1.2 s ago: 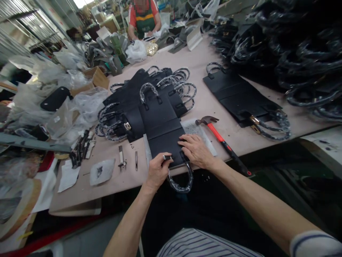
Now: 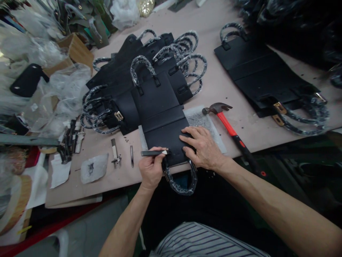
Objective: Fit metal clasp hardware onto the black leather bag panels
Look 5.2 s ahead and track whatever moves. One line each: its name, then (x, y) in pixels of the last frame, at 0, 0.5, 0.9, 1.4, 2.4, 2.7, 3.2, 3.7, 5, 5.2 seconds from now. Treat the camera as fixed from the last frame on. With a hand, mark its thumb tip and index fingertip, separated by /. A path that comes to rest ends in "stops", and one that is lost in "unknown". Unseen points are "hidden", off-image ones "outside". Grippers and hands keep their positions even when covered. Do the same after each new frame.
red-handled claw hammer: (232, 133) (232, 133) (232, 133) (232, 133) (241, 134) (265, 145) (218, 165) (232, 125) (231, 130) (231, 130)
flat dark metal punch: (154, 153) (163, 155) (165, 155) (170, 155) (169, 156) (170, 156) (172, 158) (171, 156) (117, 149) (120, 147)
left hand: (163, 153)/(163, 150) (170, 156)/(171, 153) (171, 155)/(172, 153) (173, 156)/(175, 153) (174, 156)/(176, 152) (175, 156)/(176, 152) (174, 155)/(176, 153) (175, 156)/(176, 153) (125, 153)/(126, 155) (126, 153)/(127, 155)
right hand: (185, 148)/(178, 139) (185, 148)/(179, 138) (185, 148)/(179, 138) (184, 148)/(178, 140) (236, 161)/(244, 166) (252, 190)/(257, 186) (233, 182)/(248, 186) (228, 130)/(229, 131) (180, 157)/(173, 143) (179, 158)/(173, 143)

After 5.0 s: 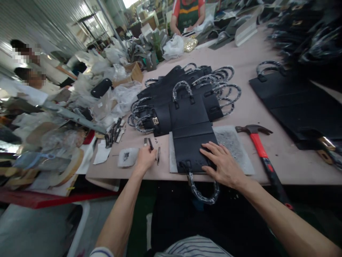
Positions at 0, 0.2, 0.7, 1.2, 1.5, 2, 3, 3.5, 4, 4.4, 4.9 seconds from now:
red-handled claw hammer: (262, 153) (262, 153) (262, 153) (262, 153) (262, 153) (262, 153) (262, 153) (262, 153) (262, 153) (260, 152) (233, 163)
thin round metal punch: (159, 155) (159, 155) (159, 155) (168, 145) (190, 150) (192, 153) (193, 153) (193, 153) (197, 156) stops
left hand: (155, 150)/(155, 152) (155, 150)/(155, 152) (161, 155)/(157, 158) (174, 152)/(171, 149) (196, 153)/(195, 153) (195, 155)/(197, 155) (196, 156)/(198, 157) (196, 156)/(198, 157) (198, 160)/(201, 158) stops
right hand: (203, 165)/(199, 150) (203, 165)/(199, 151) (202, 165)/(199, 151) (202, 165)/(199, 150) (203, 165)/(199, 150) (204, 165)/(200, 150) (204, 165)/(199, 150) (204, 165)/(200, 150) (224, 156)/(223, 146) (259, 162)/(261, 160) (247, 173)/(260, 182)

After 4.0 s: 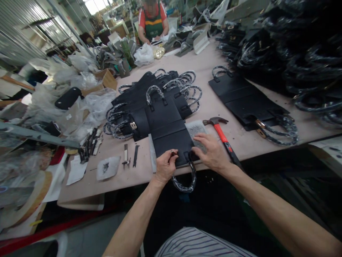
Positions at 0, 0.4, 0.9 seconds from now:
red-handled claw hammer: (223, 139) (222, 139) (199, 151)
right hand: (196, 148)/(194, 139) (222, 147)/(224, 145) (207, 157)/(218, 162)

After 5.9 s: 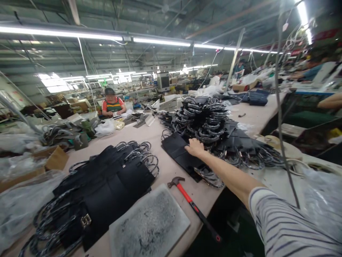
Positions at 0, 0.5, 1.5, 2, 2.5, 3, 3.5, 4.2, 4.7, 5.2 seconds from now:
black leather bag panel with handles: (184, 153) (186, 156) (171, 171) stops
black leather bag panel with handles and metal clasp: (116, 196) (116, 196) (109, 197) (129, 229) (122, 219) (130, 212) (133, 210) stops
right hand: (185, 148)/(187, 142) (186, 173)/(187, 167) (143, 154)/(144, 157) unknown

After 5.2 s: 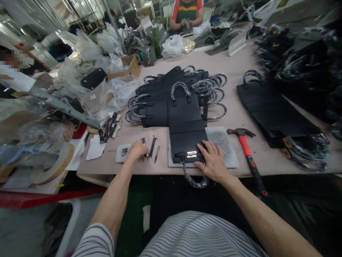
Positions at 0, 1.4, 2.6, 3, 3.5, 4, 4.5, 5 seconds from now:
red-handled claw hammer: (247, 153) (247, 153) (247, 153) (247, 153) (247, 153) (247, 153) (246, 152) (241, 138)
silver pronged metal punch: (144, 146) (164, 153) (165, 158) (166, 156) (172, 152) (176, 151) stops
left hand: (146, 150)/(145, 150) (172, 155)/(171, 153) (174, 157)/(172, 155) (174, 156)/(174, 155) (177, 154)/(178, 152) (178, 155)/(180, 152) stops
right hand: (196, 160)/(198, 145) (195, 160)/(198, 145) (195, 160)/(198, 145) (195, 160)/(198, 145) (195, 160)/(198, 145) (198, 159)/(200, 146) (245, 157)/(248, 157) (234, 151)/(235, 156)

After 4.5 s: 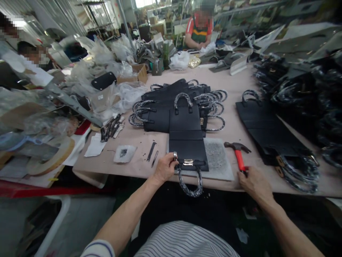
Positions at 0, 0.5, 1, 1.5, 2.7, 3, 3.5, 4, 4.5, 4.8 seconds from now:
red-handled claw hammer: (242, 166) (234, 149) (202, 168) (221, 152) (244, 166) stops
silver pronged metal punch: (175, 156) (175, 155) (176, 159) (175, 156) (167, 155) (167, 152) (184, 153) (190, 155) stops
left hand: (176, 161)/(179, 160) (175, 162)/(178, 160) (176, 162)/(179, 161) (176, 161)/(178, 158) (174, 159)/(175, 157) (173, 157)/(173, 155) (194, 157)/(192, 154) (199, 159)/(198, 156) stops
right hand: (240, 170)/(243, 171) (228, 162)/(229, 167) (216, 169)/(221, 178) (222, 162)/(228, 171) (187, 168)/(186, 154) (186, 168)/(186, 154) (211, 165)/(208, 162) (215, 173)/(205, 169) (213, 173)/(202, 167) (213, 173)/(203, 167)

